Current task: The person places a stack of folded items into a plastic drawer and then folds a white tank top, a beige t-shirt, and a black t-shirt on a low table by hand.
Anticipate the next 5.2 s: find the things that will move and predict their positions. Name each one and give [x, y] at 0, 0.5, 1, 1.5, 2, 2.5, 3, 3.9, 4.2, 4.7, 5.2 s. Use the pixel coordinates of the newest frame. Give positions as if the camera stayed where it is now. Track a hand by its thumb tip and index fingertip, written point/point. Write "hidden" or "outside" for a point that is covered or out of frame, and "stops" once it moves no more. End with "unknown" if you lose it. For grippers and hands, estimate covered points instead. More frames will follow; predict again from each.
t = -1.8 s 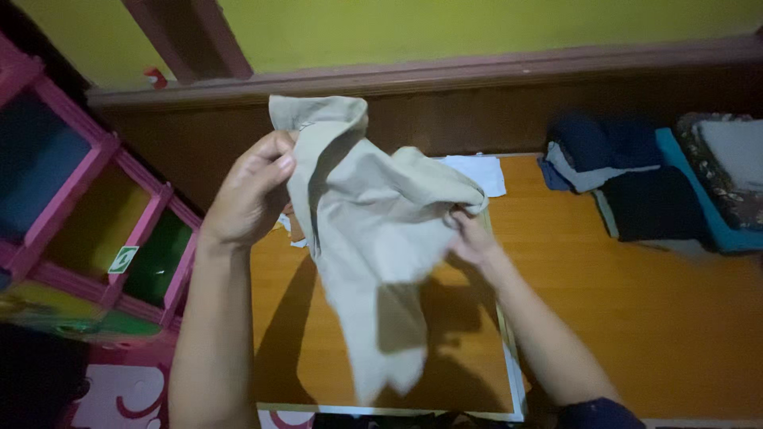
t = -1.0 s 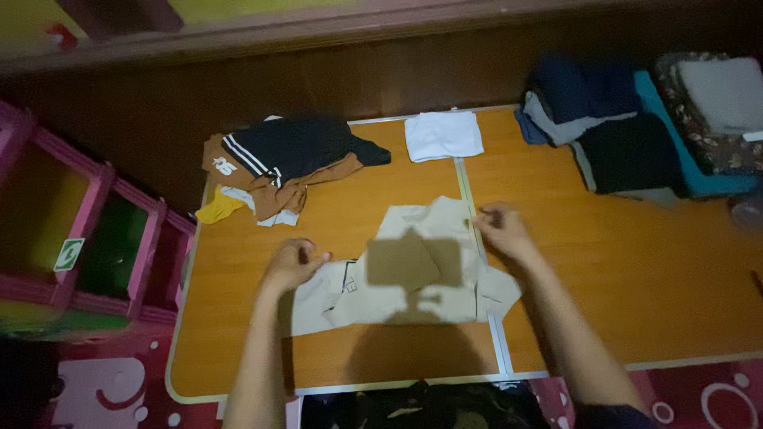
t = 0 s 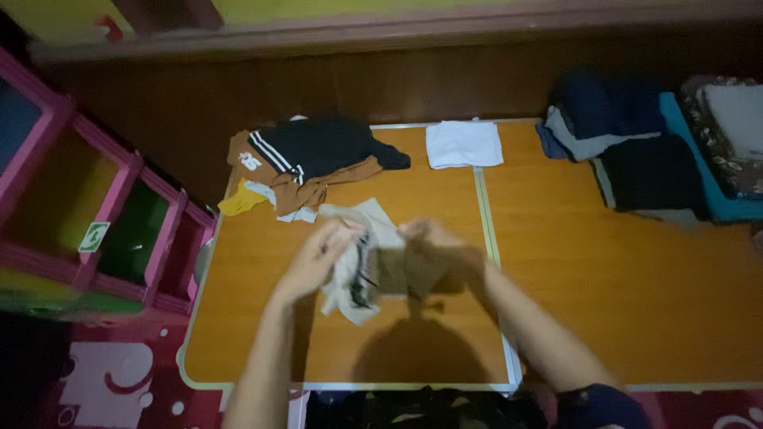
beige printed t-shirt: [384, 262] [369, 290] [408, 283] [413, 297] [414, 237] [431, 217] [433, 291] [428, 278] [430, 279] [440, 244] [438, 246]
left hand: [352, 240]/[361, 234] [343, 224]/[349, 231] [327, 316]/[328, 305] [321, 220]/[303, 217] [286, 149]/[291, 155] [252, 293]/[260, 283] [313, 295]/[321, 296] [355, 214]/[350, 216] [356, 216]/[350, 220] [317, 220]/[319, 218] [265, 186]/[248, 165]
right hand: [406, 227]/[402, 238] [398, 234]/[386, 233] [527, 296]/[530, 292] [502, 238]/[524, 224] [572, 175]/[577, 162] [636, 273]/[630, 260] [563, 247]/[558, 247] [529, 233]/[539, 229] [535, 231]/[541, 231] [591, 204]/[599, 199] [610, 180]/[611, 178]

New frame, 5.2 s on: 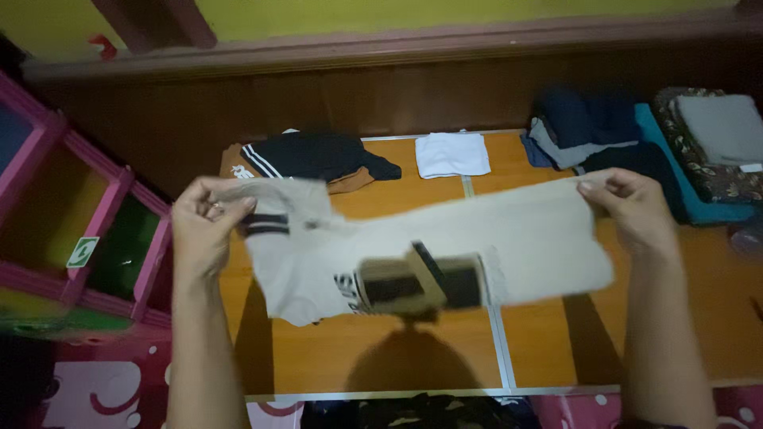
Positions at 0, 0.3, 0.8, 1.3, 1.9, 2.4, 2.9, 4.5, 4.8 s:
beige printed t-shirt: [423, 256] [404, 224] [417, 267] stops
left hand: [251, 202]/[233, 182] [276, 299]/[275, 281] [375, 272]/[374, 253] [382, 264]/[369, 235] [398, 264]/[391, 244] [337, 254]/[326, 229] [324, 285]/[325, 290] [375, 305]/[355, 250] [382, 300]/[357, 248]
right hand: [583, 187]/[584, 186] [583, 226]/[580, 220] [455, 242]/[454, 226] [475, 234]/[490, 209] [416, 261]/[426, 261] [460, 253]/[476, 228] [362, 336]/[337, 320] [476, 264]/[494, 238] [413, 268]/[423, 251]

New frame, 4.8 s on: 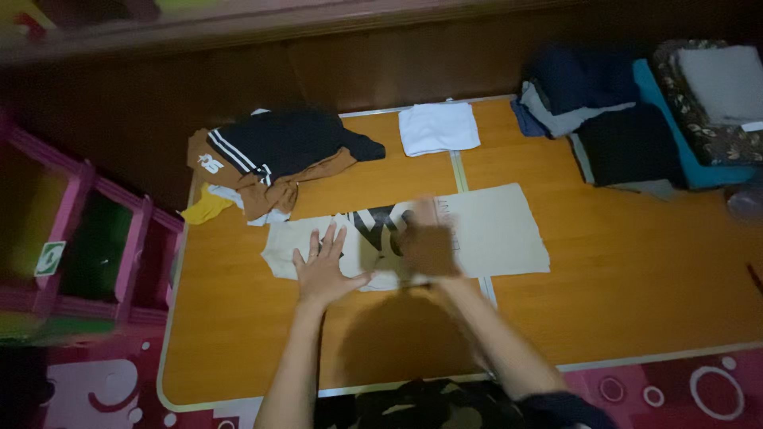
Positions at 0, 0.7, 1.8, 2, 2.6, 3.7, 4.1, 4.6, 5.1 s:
beige printed t-shirt: [403, 242] [404, 243] [427, 246] [426, 243] [424, 244] [424, 244] [419, 259] [418, 224] [415, 223]
left hand: [373, 281]/[343, 228] [306, 292]/[309, 273] [385, 282]/[382, 295] [384, 278]/[382, 286] [400, 259]/[397, 232] [369, 275]/[374, 238] [373, 322]/[389, 272] [384, 234]/[378, 242] [383, 227]/[378, 237]
right hand: [403, 245]/[414, 226] [388, 258]/[402, 210] [441, 227]/[433, 228] [439, 226]/[437, 220] [407, 258]/[409, 230] [476, 270]/[457, 238] [458, 290]/[445, 265] [447, 216]/[456, 222] [428, 215]/[439, 207]

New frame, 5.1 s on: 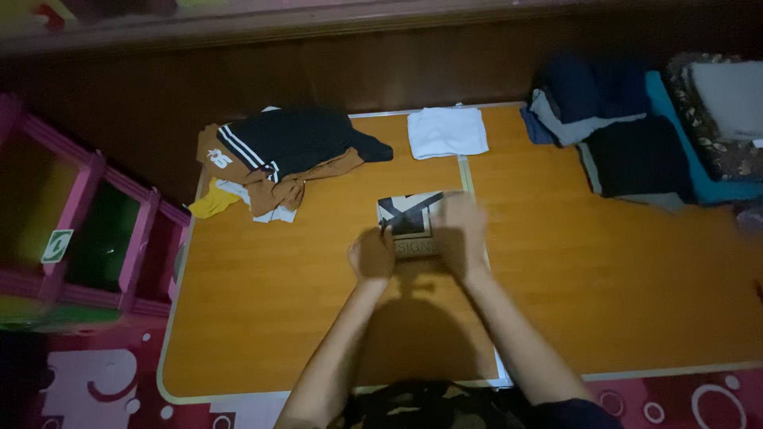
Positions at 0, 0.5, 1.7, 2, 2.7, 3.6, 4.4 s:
beige printed t-shirt: [421, 224] [417, 225] [419, 224] [426, 211] [452, 120] [447, 112] [452, 117]
left hand: [388, 226]/[382, 236] [383, 225]/[373, 229] [391, 230]/[380, 230] [392, 219]/[393, 216] [407, 130]/[410, 140] [427, 130]/[423, 119] [335, 154]/[314, 134]
right hand: [434, 216]/[446, 208] [438, 214]/[441, 190] [437, 232]/[469, 225] [449, 216]/[449, 204] [469, 125]/[475, 119] [468, 119]/[475, 107] [440, 143]/[446, 118]

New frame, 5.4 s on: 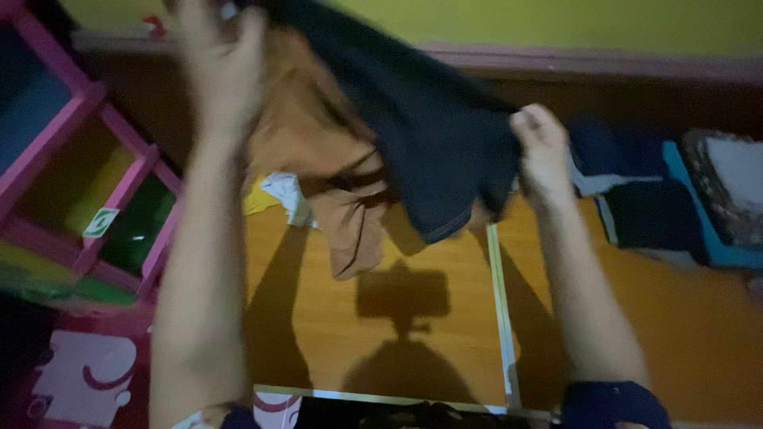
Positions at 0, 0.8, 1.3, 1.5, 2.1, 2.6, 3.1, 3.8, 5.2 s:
black and brown t-shirt with white stripes: [376, 131] [425, 332] [431, 235] [427, 243] [425, 247] [409, 229] [431, 245] [429, 147] [419, 296]
left hand: [264, 24]/[255, 7] [375, 265]/[365, 256] [334, 283]/[337, 250] [335, 306]/[343, 251] [344, 322]/[345, 304] [252, 195]/[248, 172] [250, 174]/[251, 153] outside [339, 235]/[337, 228]
right hand: [509, 123]/[506, 126] [515, 286]/[514, 275] [561, 267]/[543, 258] [542, 269]/[542, 258] [515, 268]/[523, 261] [621, 195]/[625, 199] [706, 160]/[702, 168] [709, 132]/[715, 108] [503, 253]/[499, 251]

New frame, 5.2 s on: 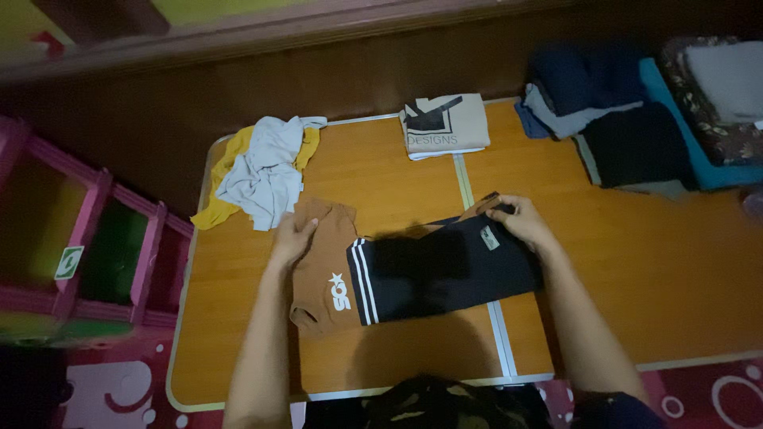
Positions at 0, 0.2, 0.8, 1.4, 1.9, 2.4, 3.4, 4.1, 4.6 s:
black and brown t-shirt with white stripes: [408, 272] [410, 271] [405, 204] [401, 189] [416, 235] [420, 228] [424, 229] stops
left hand: [315, 222]/[313, 215] [322, 220]/[308, 226] [247, 225]/[239, 213] [260, 238]/[241, 200] [347, 269]/[332, 259] [373, 242]/[362, 213] [331, 208]/[324, 208] [326, 208]/[323, 201] [365, 224]/[357, 197]
right hand: [489, 213]/[485, 211] [487, 210]/[484, 212] [592, 172]/[593, 162] [579, 182]/[575, 175] [539, 238]/[545, 230] [544, 246]/[552, 230] [484, 201]/[499, 176] [480, 204]/[501, 177] [444, 215]/[456, 185]

